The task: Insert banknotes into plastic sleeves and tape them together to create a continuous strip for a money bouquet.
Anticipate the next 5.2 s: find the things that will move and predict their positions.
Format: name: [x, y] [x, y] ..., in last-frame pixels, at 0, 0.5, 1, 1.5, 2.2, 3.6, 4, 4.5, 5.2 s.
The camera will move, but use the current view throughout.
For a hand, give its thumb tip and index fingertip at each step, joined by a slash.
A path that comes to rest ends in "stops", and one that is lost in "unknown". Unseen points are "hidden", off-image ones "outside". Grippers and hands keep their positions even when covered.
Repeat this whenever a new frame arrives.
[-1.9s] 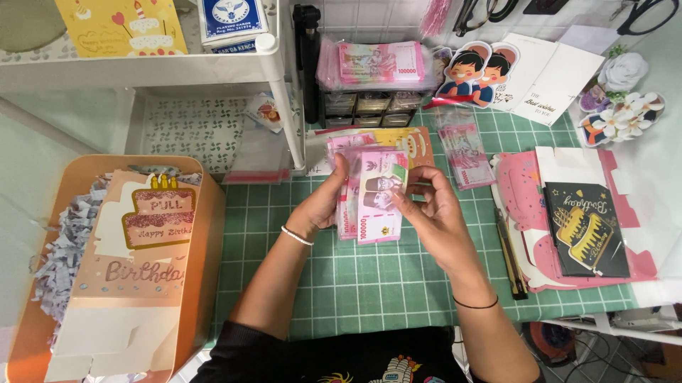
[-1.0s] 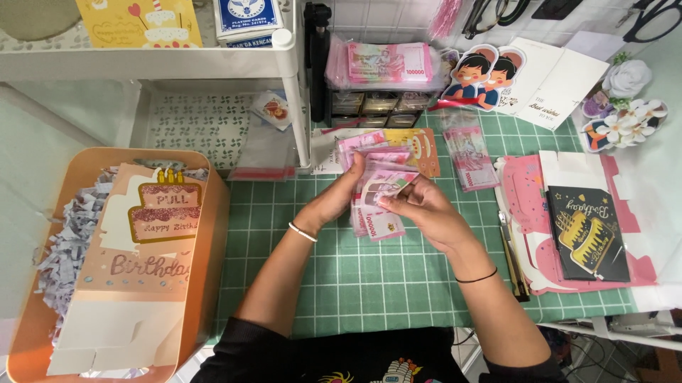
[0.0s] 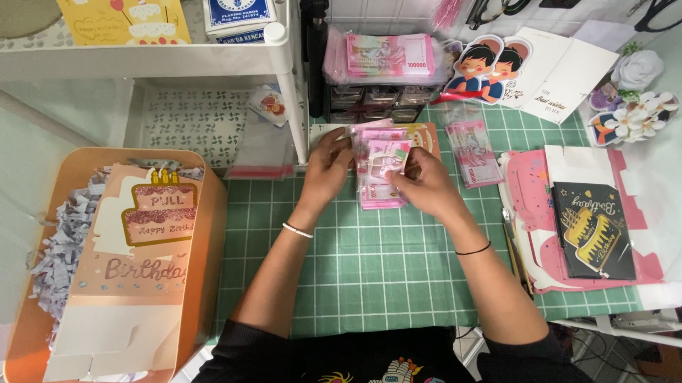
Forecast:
folded stack of sleeved pink banknotes: [382, 170] [384, 163] [387, 158] [387, 156] [388, 155] [392, 156] [390, 155] [396, 149] [396, 149]
left hand: [349, 151]/[343, 129] [359, 156]/[355, 125] [368, 152]/[356, 121] [357, 149]/[346, 119] [361, 147]/[360, 116] [371, 160]/[357, 119] [366, 162]/[355, 120] [386, 148]/[399, 149] [380, 227]/[388, 219]
right hand: [390, 178]/[396, 167] [388, 164]/[409, 134] [394, 144]/[408, 131] [421, 144]/[417, 132] [387, 199]/[415, 152] [405, 193]/[400, 189] [397, 199]/[397, 185] [485, 139]/[509, 124] [488, 142]/[494, 133]

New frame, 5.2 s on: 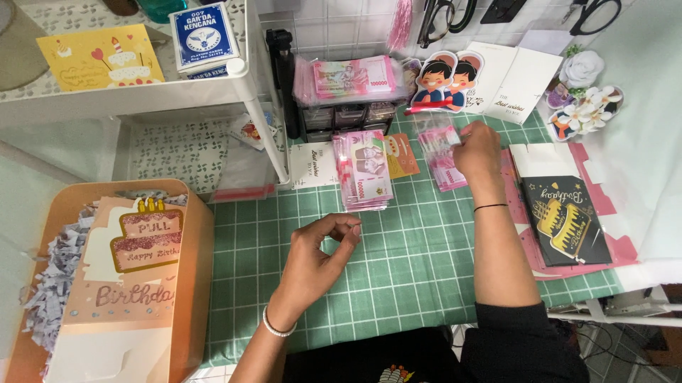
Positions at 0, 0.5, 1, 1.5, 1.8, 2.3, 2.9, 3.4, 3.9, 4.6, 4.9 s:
single pink banknote in clear sleeve: [443, 152] [380, 184] [358, 255] [357, 255] [351, 258] [356, 271] [364, 280] [360, 273] stops
gold and black utility knife: [484, 237] [484, 237] [484, 237] [484, 237] [484, 237] [484, 237] [484, 237] [489, 209] [488, 218] [413, 200] [343, 162]
left hand: [354, 231]/[360, 224] [368, 234]/[356, 193] [352, 223]/[354, 216] [351, 216]/[351, 205] [339, 228]/[340, 218] [334, 222]/[333, 219] [272, 180]/[227, 161] [247, 135]/[245, 130] [235, 139]/[238, 135] [233, 139]/[234, 134] [231, 141]/[232, 132]
right hand: [457, 148]/[461, 140] [392, 217]/[385, 208] [367, 251]/[370, 242] [364, 253]/[368, 246] [360, 255]/[361, 240] [361, 250]/[361, 250] [365, 254]/[370, 230] [472, 235]/[491, 220] [488, 239]/[501, 223] [423, 200]/[406, 192] [364, 165]/[350, 167]

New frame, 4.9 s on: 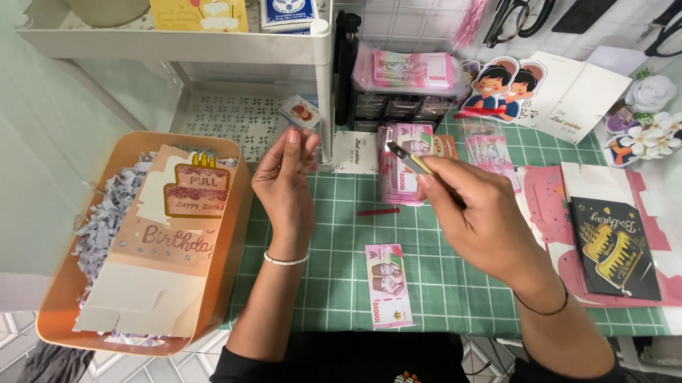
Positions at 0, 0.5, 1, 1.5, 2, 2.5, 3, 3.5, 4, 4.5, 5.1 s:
gold and black utility knife: [424, 173] [339, 148] [299, 134] [290, 133] [284, 134] [279, 133] [284, 135] [287, 135] [318, 134] [487, 205] [519, 255]
left hand: [292, 137]/[294, 129] [291, 137]/[291, 130] [293, 140]/[293, 132] [291, 142]/[290, 134] [291, 141]/[288, 133] [290, 141]/[288, 133] [291, 143]/[289, 134] [290, 141]/[288, 132] [283, 140]/[287, 135] [319, 161]/[321, 148] [401, 220]/[410, 202]
right hand: [426, 179]/[410, 179] [348, 148]/[345, 171] [341, 142]/[328, 136] [334, 142]/[320, 135] [330, 140]/[323, 143] [325, 136]/[322, 141] [330, 136]/[326, 139] [333, 135]/[328, 135] [365, 136]/[359, 133] [492, 212]/[493, 217] [423, 216]/[422, 201]

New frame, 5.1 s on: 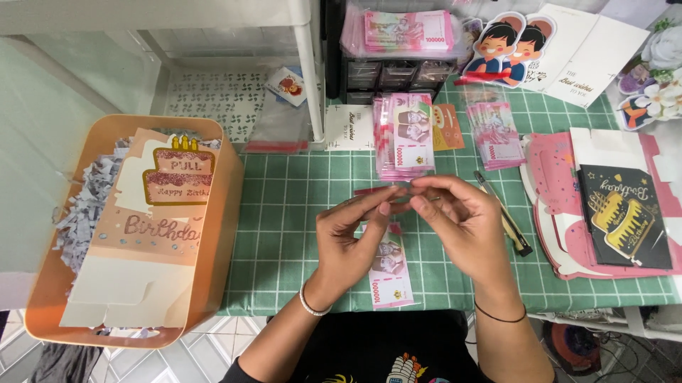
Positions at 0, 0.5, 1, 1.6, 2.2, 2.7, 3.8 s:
single pink banknote in clear sleeve: [389, 267] [389, 267] [379, 265] [386, 209] [398, 184] [390, 196] [398, 189]
left hand: [391, 205]/[400, 185] [377, 204]/[375, 170] [369, 218]/[365, 209] [384, 188]/[385, 168] [396, 165]/[401, 157] stops
right hand: [417, 199]/[415, 183] [428, 203]/[423, 204] [442, 209]/[448, 201] [415, 216]/[478, 154] [473, 169]/[481, 164] [422, 152]/[425, 156] [419, 149]/[424, 157]

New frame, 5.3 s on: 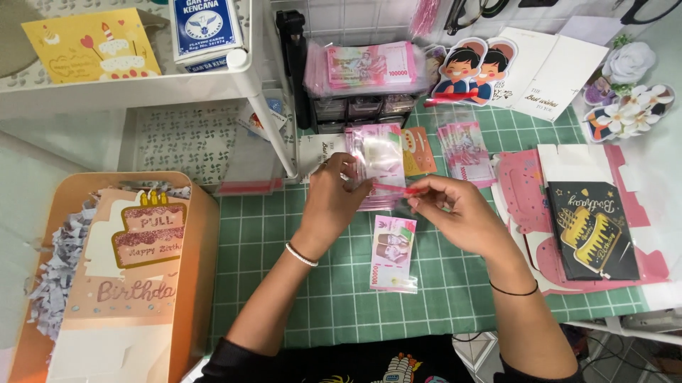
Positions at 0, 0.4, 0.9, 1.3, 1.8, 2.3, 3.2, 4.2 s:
single pink banknote in clear sleeve: [393, 248] [389, 240] [383, 230] [383, 230] [384, 232] stops
left hand: [368, 184]/[354, 165] [359, 172]/[360, 165] [365, 170]/[363, 163] stops
right hand: [415, 205]/[405, 195] [405, 193]/[402, 185] [400, 181]/[404, 175] [398, 178]/[401, 172] [399, 179]/[401, 171] [396, 172]/[398, 165] [398, 171]/[407, 171] [398, 174]/[409, 175]

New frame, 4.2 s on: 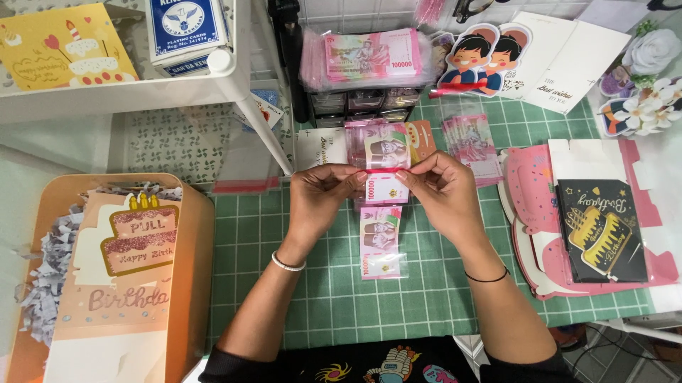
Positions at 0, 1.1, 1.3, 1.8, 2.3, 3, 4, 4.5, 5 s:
folded stack of sleeved pink banknotes: [383, 163] [386, 163] [387, 163] [386, 165] [382, 163] [377, 160] [373, 157] [375, 154] [372, 151]
left hand: [367, 176]/[361, 169] [374, 178]/[371, 171] [372, 180]/[368, 172] [374, 172]/[369, 166] [370, 167]/[365, 161] [364, 160]/[357, 153] [354, 168]/[348, 136] [356, 166]/[355, 140] [358, 163]/[349, 134]
right hand: [402, 174]/[414, 174] [393, 167]/[399, 166] [391, 167]/[401, 169] [385, 166]/[395, 172] [390, 166]/[391, 169] [405, 174]/[417, 157] [385, 162]/[394, 151] [397, 149]/[400, 132] [382, 144]/[397, 124]

